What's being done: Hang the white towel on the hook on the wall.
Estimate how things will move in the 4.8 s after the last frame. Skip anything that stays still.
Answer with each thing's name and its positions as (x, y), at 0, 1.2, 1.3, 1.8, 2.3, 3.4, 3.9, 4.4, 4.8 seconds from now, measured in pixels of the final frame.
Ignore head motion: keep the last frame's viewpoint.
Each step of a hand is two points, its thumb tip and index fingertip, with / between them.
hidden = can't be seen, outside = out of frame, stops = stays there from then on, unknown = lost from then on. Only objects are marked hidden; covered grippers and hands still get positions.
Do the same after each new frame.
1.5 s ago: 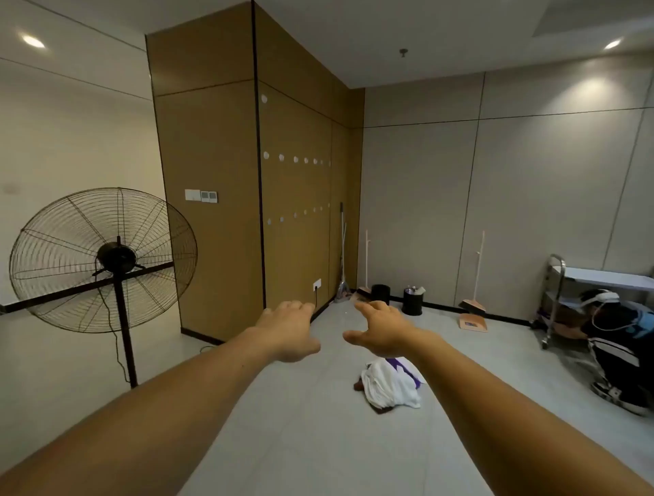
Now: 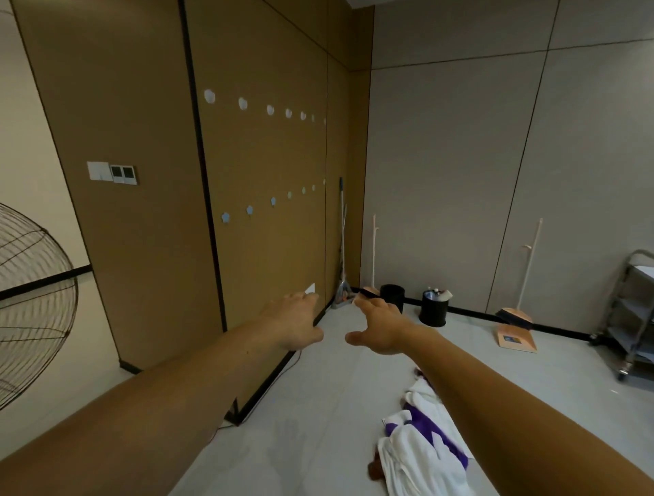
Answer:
white towel: (417, 465) (417, 465) (417, 465) (417, 465) (401, 462) (407, 310) (381, 267) (350, 250) (324, 242)
left hand: (320, 329)/(313, 299) (363, 270)/(362, 261) (370, 275)/(370, 265) (391, 324)/(394, 321) (387, 406)/(390, 403) (402, 304)/(400, 306) (375, 230)/(379, 235) (336, 231)/(336, 235) (320, 221)/(323, 223)
right hand: (344, 335)/(356, 297) (371, 275)/(381, 265) (376, 279)/(385, 271) (399, 328)/(408, 330) (404, 418)/(406, 419) (418, 272)/(418, 275) (386, 251)/(382, 266) (363, 214)/(362, 223) (337, 220)/(340, 226)

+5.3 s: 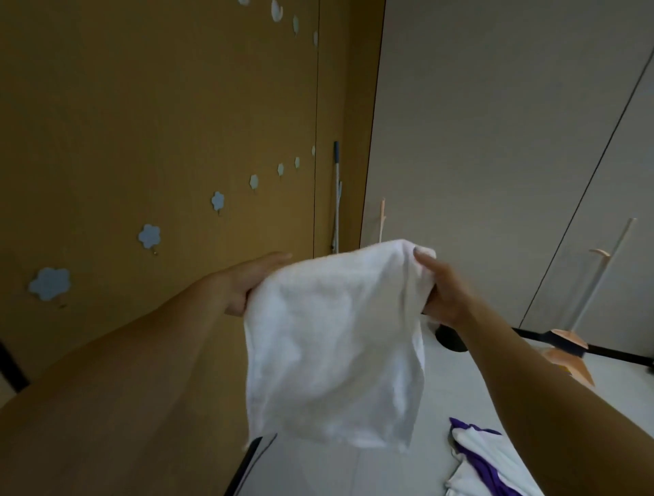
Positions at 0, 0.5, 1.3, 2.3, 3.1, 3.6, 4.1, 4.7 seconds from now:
white towel: (335, 348) (356, 369) (338, 346) (325, 343) (193, 351) (116, 406) (108, 375) (119, 397)
left hand: (297, 265)/(297, 286) (271, 317)/(268, 321) (261, 283)/(268, 277) (230, 284)/(229, 282) (78, 279)/(80, 288) (35, 319)/(3, 353) (16, 291)/(11, 314) (65, 317)/(57, 355)
right hand: (404, 259)/(396, 265) (423, 279)/(425, 289) (446, 272)/(440, 283) (395, 277)/(400, 272) (236, 233)/(231, 234) (116, 284)/(133, 287) (66, 269)/(76, 275) (84, 304)/(103, 302)

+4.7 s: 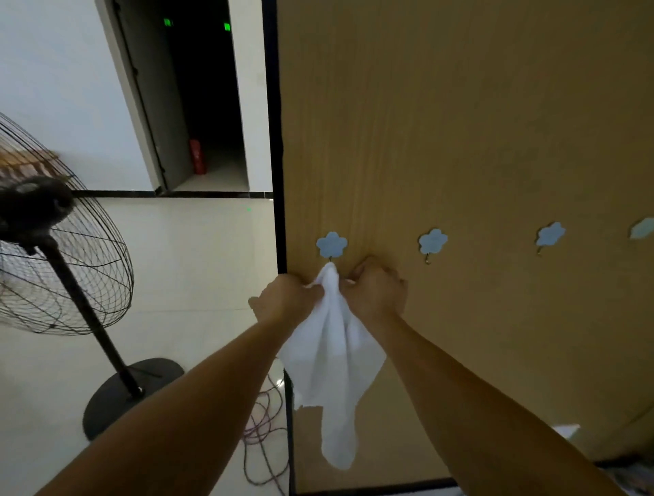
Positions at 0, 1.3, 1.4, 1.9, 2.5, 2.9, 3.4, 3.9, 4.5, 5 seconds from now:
white towel: (333, 353) (321, 350) (324, 340) stops
right hand: (344, 273)/(358, 279) (341, 382)/(376, 345) (351, 410)/(394, 373) outside outside outside outside unknown

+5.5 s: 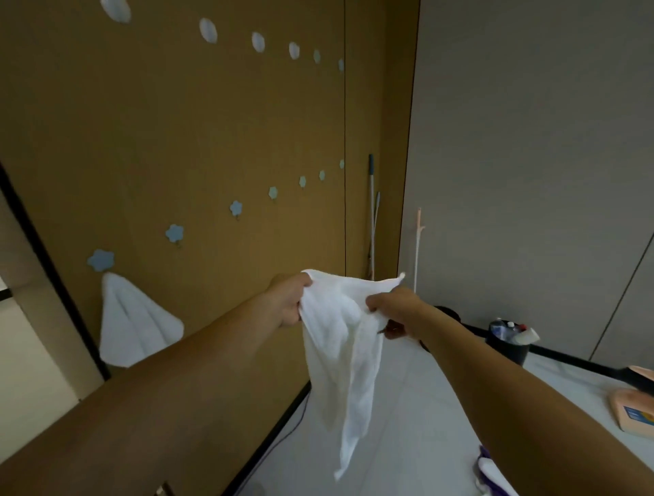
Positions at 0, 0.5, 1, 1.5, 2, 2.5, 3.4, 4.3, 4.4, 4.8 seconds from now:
white towel: (342, 353) (325, 379) (320, 362) (336, 356) (323, 362) (324, 367) (267, 337) (47, 251) (34, 237) (45, 159)
left hand: (313, 285)/(316, 286) (264, 275)/(264, 287) (255, 289)/(256, 295) (254, 283)/(256, 272) (253, 285)/(250, 289) (248, 306)/(244, 303) (174, 257)/(159, 260) (2, 156)/outside outside outside
right hand: (367, 307)/(374, 307) (383, 300)/(394, 286) (405, 288)/(406, 296) (427, 265)/(422, 266) (431, 299)/(432, 312) (403, 296)/(405, 295) (343, 247)/(344, 255) (63, 153)/(90, 153) (48, 140)/(83, 154) (48, 62)/(80, 69)

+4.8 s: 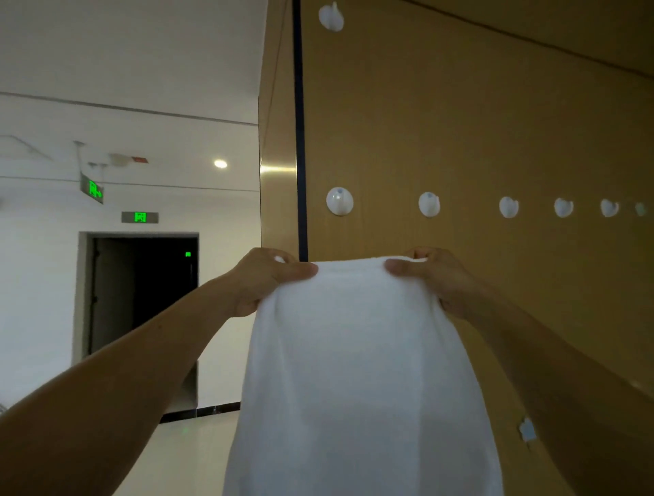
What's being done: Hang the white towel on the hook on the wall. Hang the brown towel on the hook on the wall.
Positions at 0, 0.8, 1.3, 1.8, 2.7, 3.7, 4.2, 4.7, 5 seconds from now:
white towel: (360, 380) (360, 306) (374, 305) (392, 315) (349, 324) hidden hidden hidden hidden
left hand: (316, 268)/(305, 276) (325, 213)/(317, 216) (343, 234)/(335, 235) (344, 305)/(353, 279) (363, 442)/(357, 452) unknown
right hand: (383, 267)/(404, 268) (357, 212)/(366, 217) (359, 222)/(351, 236) (351, 260)/(349, 251) (396, 415)/(404, 412) unknown

